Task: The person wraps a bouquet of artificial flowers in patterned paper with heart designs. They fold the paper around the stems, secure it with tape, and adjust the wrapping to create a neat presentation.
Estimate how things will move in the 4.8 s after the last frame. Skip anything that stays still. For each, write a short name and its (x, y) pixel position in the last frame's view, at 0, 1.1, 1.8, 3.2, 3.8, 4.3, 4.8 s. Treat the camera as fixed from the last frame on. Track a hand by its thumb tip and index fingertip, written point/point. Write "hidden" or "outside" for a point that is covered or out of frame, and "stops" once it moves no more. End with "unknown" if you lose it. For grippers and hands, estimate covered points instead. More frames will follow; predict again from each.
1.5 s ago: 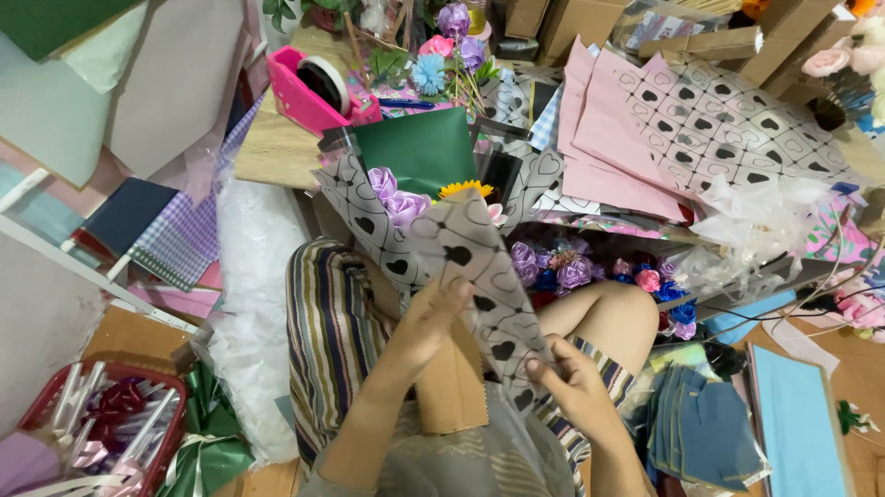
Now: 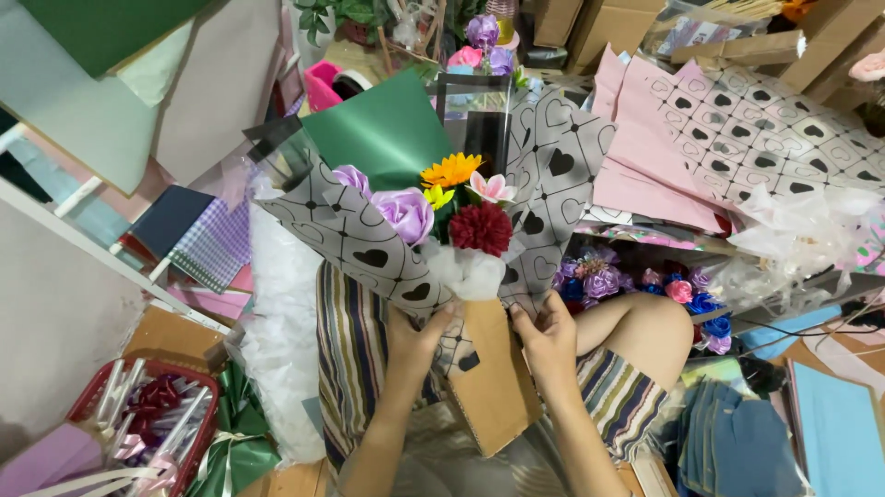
artificial flower bouquet with cardboard base: (449, 242) (431, 287) (439, 283) (477, 248) (586, 254) (590, 260) (595, 267)
heart-patterned wrapping sheet: (550, 200) (550, 207) (556, 192) (567, 269) (715, 292) hidden hidden
left hand: (458, 305)/(406, 271) (436, 346)/(452, 288) (395, 344)/(411, 297) (482, 335)/(467, 277) (543, 343)/(457, 283) (501, 338)/(474, 297) (535, 375)/(501, 311)
right hand: (510, 305)/(519, 300) (524, 328)/(507, 336) (523, 331)/(524, 302) (493, 365)/(508, 329) (514, 367)/(527, 346) (576, 369)/(560, 317) (598, 374)/(570, 323)

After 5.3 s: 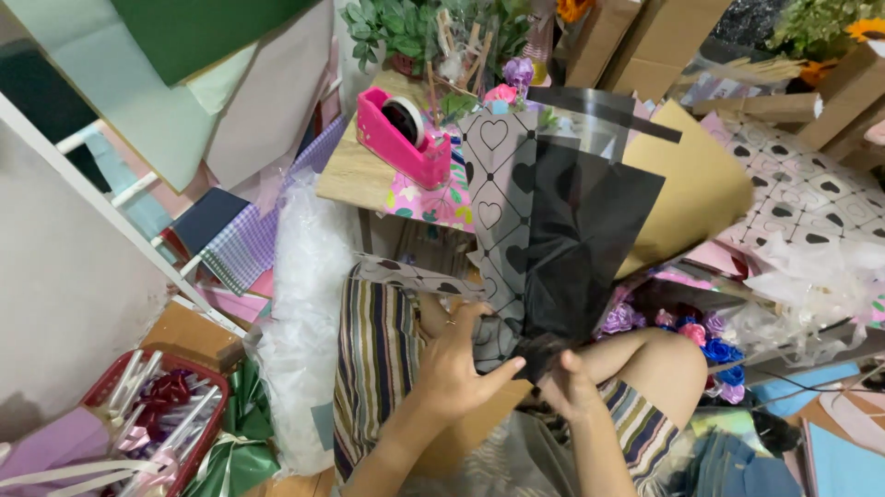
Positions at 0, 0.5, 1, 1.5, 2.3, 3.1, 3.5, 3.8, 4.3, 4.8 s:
artificial flower bouquet with cardboard base: (560, 262) (485, 326) (512, 345) (507, 360) (508, 366) (450, 270) (228, 186) (238, 194) (273, 182) (277, 180)
heart-patterned wrapping sheet: hidden (543, 325) (577, 336) (570, 361) (571, 368) (501, 227) hidden hidden hidden hidden
pink tape dispenser: (401, 139) (401, 139) (401, 139) (401, 139) (401, 139) (401, 139) (401, 139) (401, 139) (401, 139) (379, 119)
left hand: (520, 360)/(490, 310) (425, 351)/(451, 347) (441, 368)/(482, 362) (441, 379)/(478, 381) (446, 386)/(481, 386) (381, 360)/(392, 321) (279, 280)/(231, 261) (304, 255)/(258, 247) (323, 245)/(288, 232) (327, 242)/(292, 229)
right hand: (564, 356)/(534, 340) (616, 371)/(601, 355) (640, 294)/(639, 307) (631, 328)/(635, 342) (647, 345)/(641, 360) (772, 295)/(768, 291) (567, 216)/(561, 209) (439, 135)/(440, 130) (440, 140)/(441, 146) (445, 171)/(455, 165)

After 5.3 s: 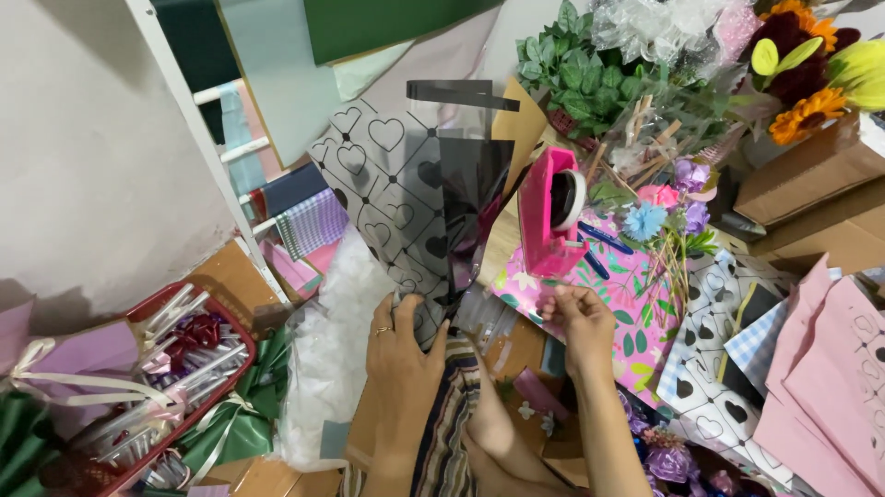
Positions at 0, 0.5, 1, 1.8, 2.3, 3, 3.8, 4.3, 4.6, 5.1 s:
artificial flower bouquet with cardboard base: (422, 235) (439, 236) (449, 231) (451, 227) (453, 227) (458, 233) (485, 237) (583, 322) (696, 441) (761, 491)
left hand: (444, 324)/(418, 300) (454, 329)/(432, 303) (458, 323)/(418, 303) (427, 317)/(416, 321) (440, 318)/(420, 312) (455, 325)/(423, 301) (473, 348)/(429, 317) (540, 443)/(496, 406) outside/(577, 495) outside
right hand: (558, 290)/(557, 292) (571, 266)/(582, 271) (558, 298)/(557, 301) (425, 306)/(430, 306) (439, 303)/(448, 309) (462, 315)/(479, 316) (495, 327)/(509, 334) (537, 481)/(557, 435) outside outside

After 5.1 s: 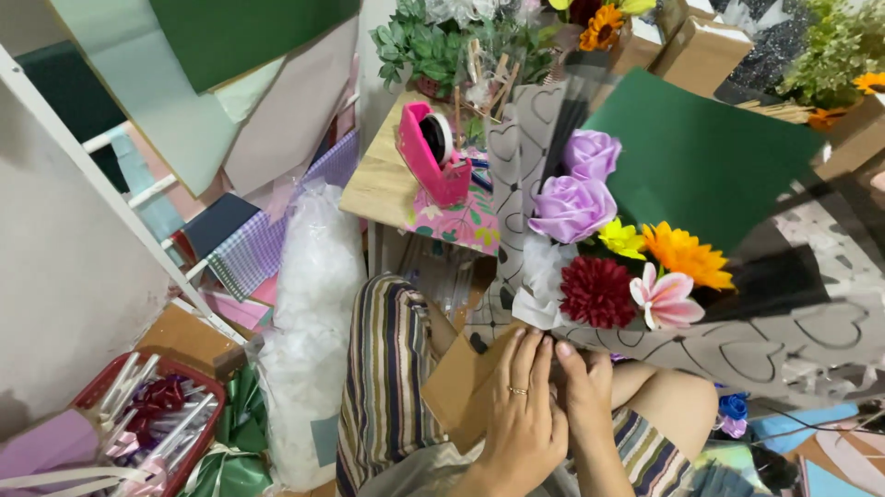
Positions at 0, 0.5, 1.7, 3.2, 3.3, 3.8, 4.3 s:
artificial flower bouquet with cardboard base: (608, 262) (593, 275) (509, 269) (297, 260) (301, 260) (314, 256) (322, 258)
heart-patterned wrapping sheet: (733, 348) (707, 319) (635, 268) (356, 211) (361, 213) (382, 207) (388, 211)
pink tape dispenser: (431, 153) (431, 153) (431, 153) (431, 153) (431, 153) (419, 130) (414, 120)
left hand: (547, 397)/(546, 340) (543, 342)/(536, 338) (503, 343)/(447, 286) (345, 307)/(288, 311) (349, 307)/(297, 314) (363, 300)/(320, 298) (367, 302)/(322, 299)
right hand: (557, 340)/(569, 371) (561, 347)/(568, 363) (678, 308)/(672, 307) (453, 148)/(455, 155) (460, 149)/(457, 155) (466, 168)/(469, 166) (471, 180)/(473, 189)

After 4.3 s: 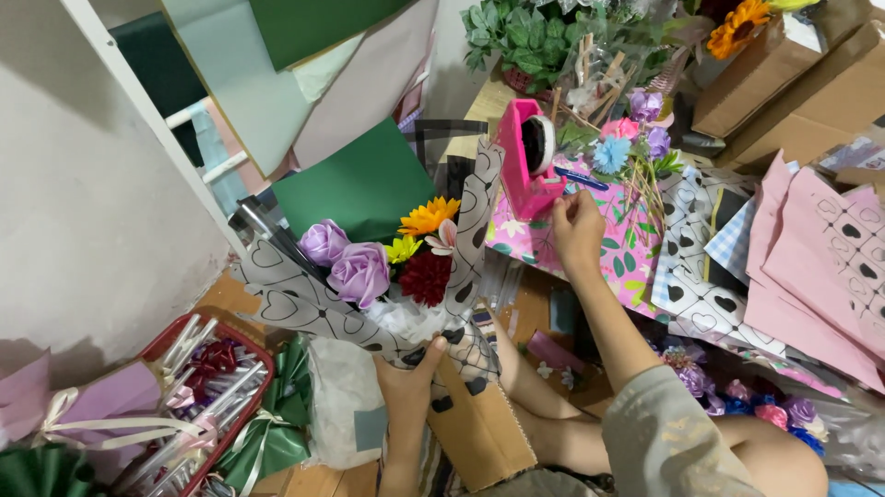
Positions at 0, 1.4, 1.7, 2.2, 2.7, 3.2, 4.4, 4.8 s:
artificial flower bouquet with cardboard base: (394, 279) (572, 339) (582, 344) (589, 349) (573, 342) (574, 341) (574, 335) (528, 312)
heart-patterned wrapping sheet: (470, 235) (721, 329) (736, 336) (748, 342) (732, 319) (726, 316) (760, 294) (677, 262)
left hand: (440, 338)/(388, 321) (570, 426)/(529, 362) (580, 428)/(542, 360) (584, 436)/(536, 368) (583, 432)/(554, 380) (584, 428)/(561, 379) (575, 426)/(515, 364) (542, 393)/(487, 341)
right hand: (562, 201)/(563, 212) (594, 456)/(588, 445) (609, 447)/(596, 432) (611, 446)/(620, 450) (607, 445)/(667, 448) (615, 471)/(618, 446) (576, 466)/(589, 423) (540, 442)/(544, 394)

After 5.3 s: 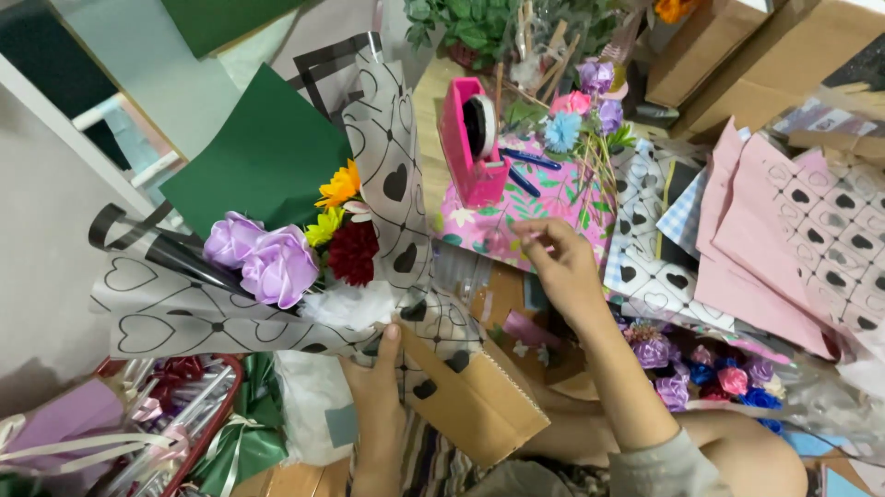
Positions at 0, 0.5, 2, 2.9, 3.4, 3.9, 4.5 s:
artificial flower bouquet with cardboard base: (332, 269) (323, 227) (364, 200) (409, 65) (407, 57) (401, 69) (405, 72)
heart-patterned wrapping sheet: (390, 179) (371, 145) (343, 135) outside outside outside outside
left hand: (390, 323)/(333, 326) (384, 281)/(358, 282) (406, 270)/(427, 277) (397, 84)/(409, 95) (396, 74)/(410, 88) (392, 79)/(415, 86) (391, 85)/(416, 94)
right hand: (523, 238)/(512, 229) (491, 148)/(477, 153) (536, 227)/(533, 225) (530, 200)/(513, 188) (533, 217)/(508, 193) (508, 217)/(514, 230) (536, 220)/(542, 224)

